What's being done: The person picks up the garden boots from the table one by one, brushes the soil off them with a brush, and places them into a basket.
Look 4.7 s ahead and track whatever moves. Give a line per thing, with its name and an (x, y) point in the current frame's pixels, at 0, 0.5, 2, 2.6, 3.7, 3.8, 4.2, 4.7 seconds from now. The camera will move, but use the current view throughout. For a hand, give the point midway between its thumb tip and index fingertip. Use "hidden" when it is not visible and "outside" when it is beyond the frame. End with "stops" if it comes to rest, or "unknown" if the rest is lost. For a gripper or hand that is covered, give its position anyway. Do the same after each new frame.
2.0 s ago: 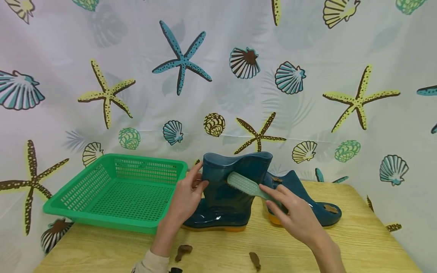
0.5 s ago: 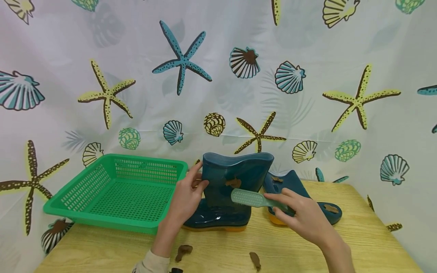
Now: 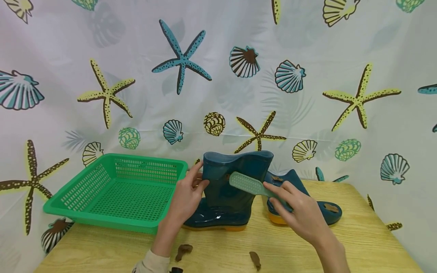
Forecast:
dark blue rubber boot with yellow sole: (227, 197) (227, 196) (224, 198) (227, 196) (237, 190) (238, 187) (247, 169) (206, 147)
pale green scrubbing brush: (257, 188) (260, 180) (251, 195) (259, 180) (271, 175) (272, 173) (283, 168) (280, 168)
left hand: (209, 169) (208, 169) (209, 169) (213, 182) (220, 182) (222, 180) (225, 162) (184, 142)
right hand: (266, 190) (267, 185) (257, 195) (267, 185) (278, 180) (281, 179) (290, 176) (287, 176)

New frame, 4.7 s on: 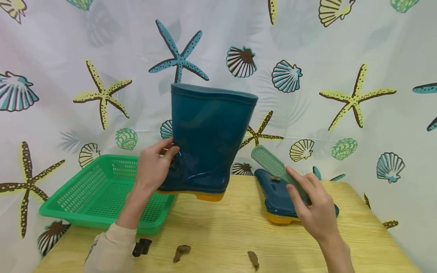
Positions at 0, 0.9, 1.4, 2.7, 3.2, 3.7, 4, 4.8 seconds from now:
dark blue rubber boot with yellow sole: (203, 148) (140, 156) (147, 165) (146, 170) (150, 170) (149, 165) (143, 161) (153, 156)
pale green scrubbing brush: (277, 168) (274, 168) (271, 169) (270, 173) stops
left hand: (181, 143) (127, 151) (135, 158) (140, 162) (151, 153) (163, 157) (170, 158) (177, 158)

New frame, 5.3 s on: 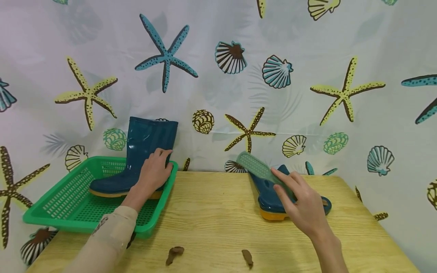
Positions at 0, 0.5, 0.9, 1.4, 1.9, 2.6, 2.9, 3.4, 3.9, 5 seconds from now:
dark blue rubber boot with yellow sole: (272, 196) (272, 196) (272, 196) (272, 196) (272, 196) (276, 195) (276, 193) (275, 192) (271, 186) (248, 191)
pale green scrubbing brush: (263, 172) (266, 170) (268, 170) (274, 168) (278, 167) (280, 165) (280, 165) (281, 165) (279, 166) (271, 169)
left hand: (176, 156) (198, 166) (217, 169) (237, 172) (254, 169) (255, 179) (255, 175) (253, 173) (252, 165) (227, 172)
right hand: (272, 177) (275, 175) (277, 175) (282, 174) (287, 173) (290, 172) (290, 172) (289, 172) (288, 172) (281, 175)

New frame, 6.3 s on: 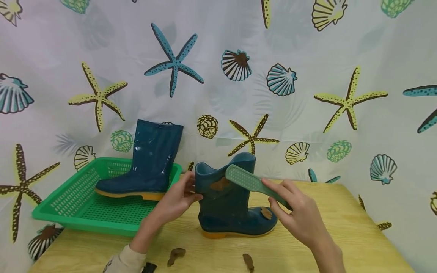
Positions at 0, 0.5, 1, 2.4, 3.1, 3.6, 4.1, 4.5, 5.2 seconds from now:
pale green scrubbing brush: (255, 184) (251, 187) (250, 189) (248, 186) (250, 192) (246, 191) (245, 199) (248, 188) (249, 208)
right hand: (265, 188) (262, 190) (261, 192) (258, 191) (260, 194) (254, 194) (254, 199) (257, 192) (255, 205)

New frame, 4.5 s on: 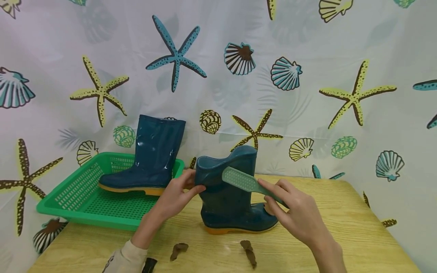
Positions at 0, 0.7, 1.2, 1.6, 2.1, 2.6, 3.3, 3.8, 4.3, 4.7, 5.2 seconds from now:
dark blue rubber boot with yellow sole: (229, 199) (227, 193) (222, 195) (214, 192) stops
pale green scrubbing brush: (251, 184) (252, 205) (263, 187) (267, 190) (266, 202) (269, 202) (264, 206) (269, 205) (264, 206) (271, 205) (261, 208)
left hand: (207, 179) (206, 180) (201, 174) (191, 170) (187, 173) stops
right hand: (260, 189) (258, 202) (270, 189) (272, 191) (270, 201) (272, 202) (269, 204) (272, 204) (269, 204) (274, 205) (265, 206)

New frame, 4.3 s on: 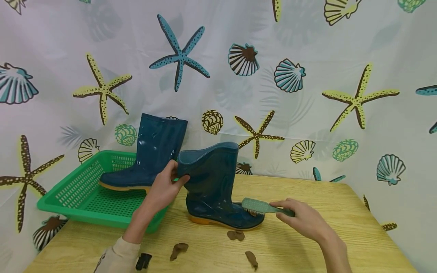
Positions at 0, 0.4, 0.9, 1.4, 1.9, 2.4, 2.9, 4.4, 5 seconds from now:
pale green scrubbing brush: (266, 207) (272, 206) (262, 209) (268, 208) (261, 208) (271, 207) (267, 208) (271, 208) (276, 202)
right hand: (271, 206) (276, 206) (267, 208) (272, 209) (265, 208) (274, 208) (271, 210) (277, 208) (279, 203)

